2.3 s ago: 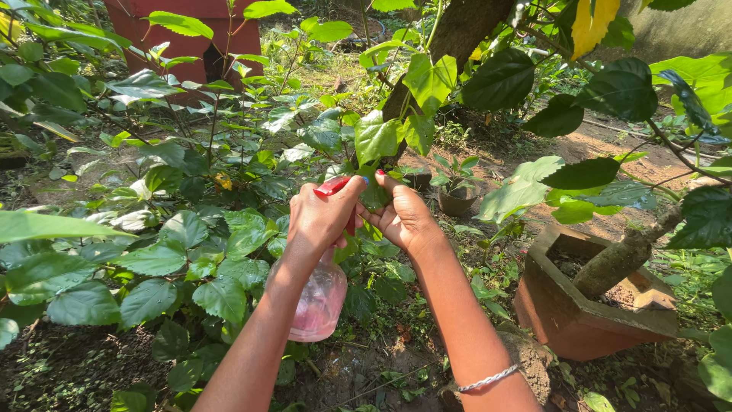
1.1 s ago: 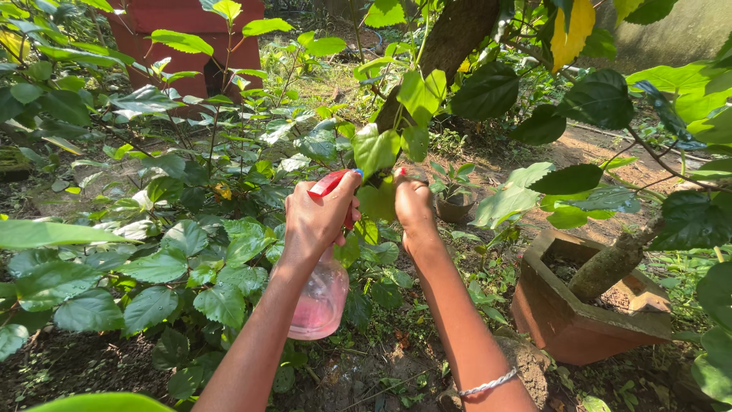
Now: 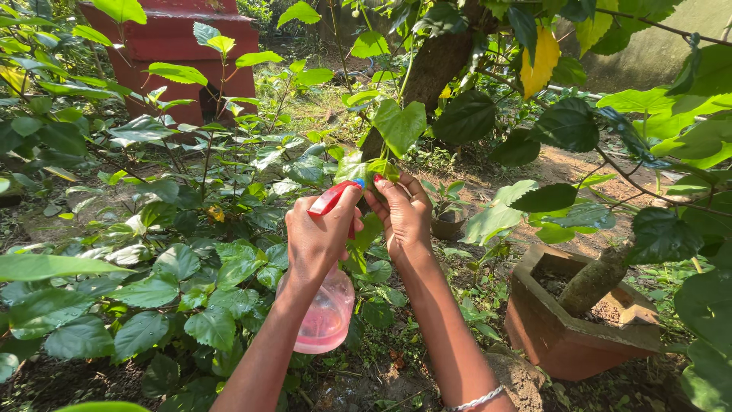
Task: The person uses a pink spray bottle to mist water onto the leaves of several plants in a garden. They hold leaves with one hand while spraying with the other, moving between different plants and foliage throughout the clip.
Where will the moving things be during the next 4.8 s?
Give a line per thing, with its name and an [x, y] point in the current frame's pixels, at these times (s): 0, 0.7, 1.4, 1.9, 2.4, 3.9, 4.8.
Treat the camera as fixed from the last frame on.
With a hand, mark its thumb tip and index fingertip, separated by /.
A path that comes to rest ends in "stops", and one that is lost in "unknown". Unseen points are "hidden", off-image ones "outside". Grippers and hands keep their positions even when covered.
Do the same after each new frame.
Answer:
right hand: [383, 182]/[389, 173] [378, 178]/[384, 168] [379, 178]/[380, 169] [383, 181]/[381, 174] [379, 179]/[391, 181] [373, 181]/[374, 180] [376, 184]/[380, 180]

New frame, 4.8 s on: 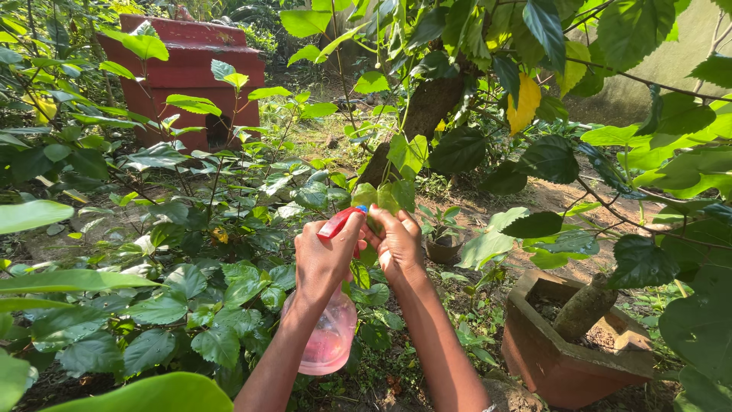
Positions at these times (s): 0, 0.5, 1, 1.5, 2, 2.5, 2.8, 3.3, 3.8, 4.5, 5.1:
pink spray bottle with red trigger head: [329, 310] [335, 311] [347, 298] [344, 285] [347, 283] [351, 281] [352, 281] [343, 288] [339, 290] [342, 293] [327, 298]
left hand: [359, 212]/[359, 231] [362, 213]/[364, 235] [362, 198]/[373, 219] [354, 190]/[364, 203] [352, 182]/[368, 195] [354, 180]/[368, 200] [358, 178]/[370, 192] [358, 186]/[367, 208] [362, 191]/[369, 210] [373, 195]/[378, 218] [352, 200]/[358, 224]
right hand: [378, 209]/[382, 205] [381, 204]/[381, 204] [413, 191]/[432, 183] [401, 147]/[405, 152] [390, 167]/[401, 156] [385, 169]/[388, 156] [382, 165]/[384, 154] [382, 163]/[382, 157] [388, 173]/[386, 164] [389, 185]/[386, 177] [441, 183]/[409, 196]

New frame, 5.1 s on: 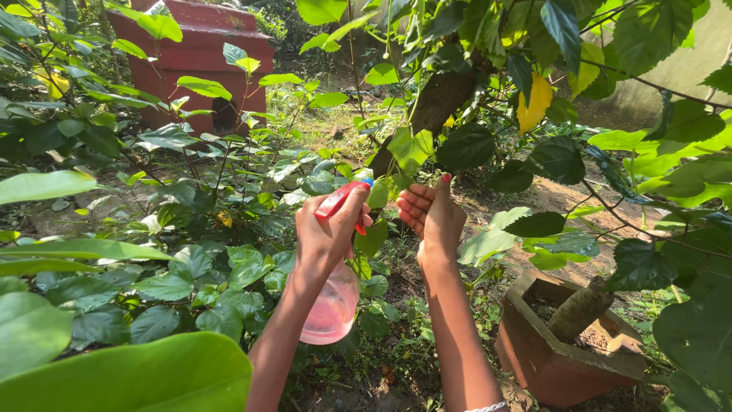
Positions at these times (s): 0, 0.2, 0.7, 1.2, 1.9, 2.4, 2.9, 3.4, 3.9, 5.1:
pink spray bottle with red trigger head: [333, 280] [335, 288] [328, 325] [320, 336] [318, 337] [319, 337] [323, 335] [334, 335] [332, 331] [330, 337]
left hand: [363, 188]/[366, 212] [364, 194]/[367, 213] [355, 242]/[355, 256] [350, 250]/[350, 267] [345, 254]/[342, 264] [343, 253]/[343, 271] [345, 249]/[349, 269] [351, 247]/[359, 271] [350, 248]/[354, 265] [343, 249]/[335, 264]
right hand: [447, 177]/[415, 189] [423, 194]/[417, 200] [372, 238]/[375, 236] [367, 248]/[366, 244] [364, 244]/[364, 244] [358, 252]/[357, 245] [365, 244]/[359, 242] [374, 235]/[373, 231] [369, 232]/[363, 232] [369, 248]/[369, 243]

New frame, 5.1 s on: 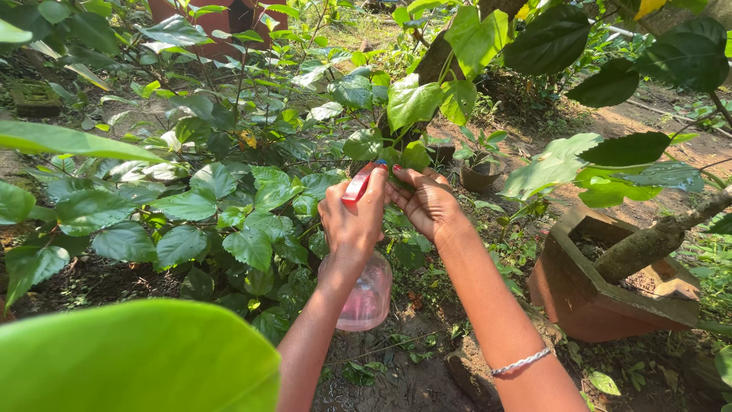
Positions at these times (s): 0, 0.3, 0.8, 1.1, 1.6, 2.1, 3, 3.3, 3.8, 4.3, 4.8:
pink spray bottle with red trigger head: [360, 268] [356, 279] [353, 283] [347, 283] [348, 283] [342, 281] [334, 271] [321, 255] [324, 233] [320, 249] [330, 254]
left hand: [378, 168]/[367, 187] [374, 182]/[378, 211] [382, 188]/[383, 212] [376, 187]/[376, 212] [375, 188]/[376, 214] [370, 187]/[372, 211] [360, 176]/[361, 203] [353, 157]/[353, 184] [355, 147]/[361, 135] [356, 155]/[351, 160] [363, 163]/[367, 164]
right hand: [405, 171]/[404, 166] [428, 160]/[416, 164] [394, 191]/[394, 184] [392, 193]/[392, 185] [397, 178]/[396, 176] [390, 184]/[387, 179] [389, 181]/[401, 168] [406, 165]/[448, 145] [371, 149]/[375, 151] [374, 141]/[371, 143] [378, 152]/[374, 141]

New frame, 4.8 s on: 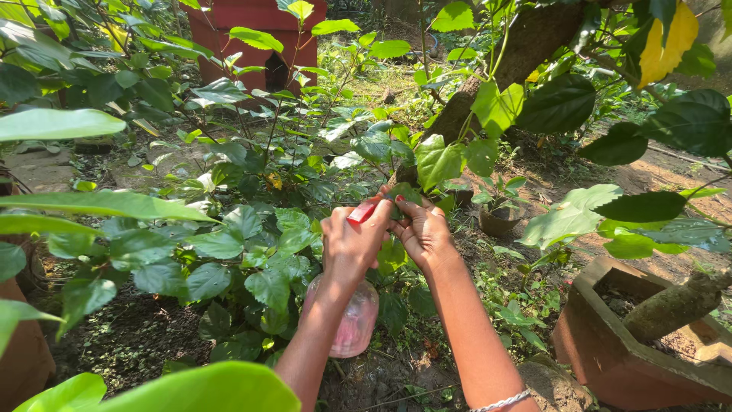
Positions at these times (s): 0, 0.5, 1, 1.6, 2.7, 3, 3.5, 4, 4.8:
pink spray bottle with red trigger head: [349, 295] [352, 291] [356, 297] [355, 309] [348, 258] [343, 260] [330, 283] [345, 294] [354, 293]
left hand: [384, 211]/[388, 212] [380, 226]/[389, 203] [389, 205]/[383, 227] [389, 210]/[381, 233] [377, 146]/[378, 173] [371, 152]/[371, 184] [370, 179]/[371, 197] [381, 192]/[381, 219] [390, 193]/[380, 211]
right hand: [399, 199]/[396, 188] [404, 198]/[399, 193] [412, 194]/[395, 191] [401, 205]/[400, 205] [398, 143]/[393, 152] [377, 147]/[379, 149] [404, 184]/[398, 178] [396, 188]/[396, 178] [394, 188]/[393, 181]

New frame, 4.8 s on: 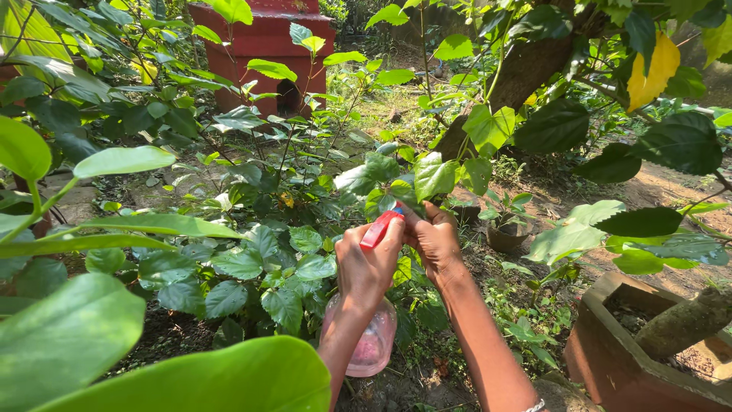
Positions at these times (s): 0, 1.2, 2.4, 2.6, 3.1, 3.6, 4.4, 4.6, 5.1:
pink spray bottle with red trigger head: [365, 312] [361, 296] [402, 280] [412, 282] [422, 285] [426, 288] [436, 286] [441, 282] [444, 284]
left hand: [398, 217]/[389, 233] [384, 205]/[379, 219] [358, 164]/[351, 156] [361, 176]/[359, 171] [372, 180]/[366, 170] [369, 187]/[365, 169] [372, 195]/[378, 187] [383, 190]/[362, 195] [375, 178]/[367, 195]
right hand: [402, 210]/[401, 203] [395, 232]/[381, 210] [383, 224]/[376, 219] [397, 211]/[379, 215] [404, 205]/[389, 221] [403, 209]/[387, 220] [413, 205]/[398, 215] [421, 201]/[404, 209] [416, 205]/[406, 222]

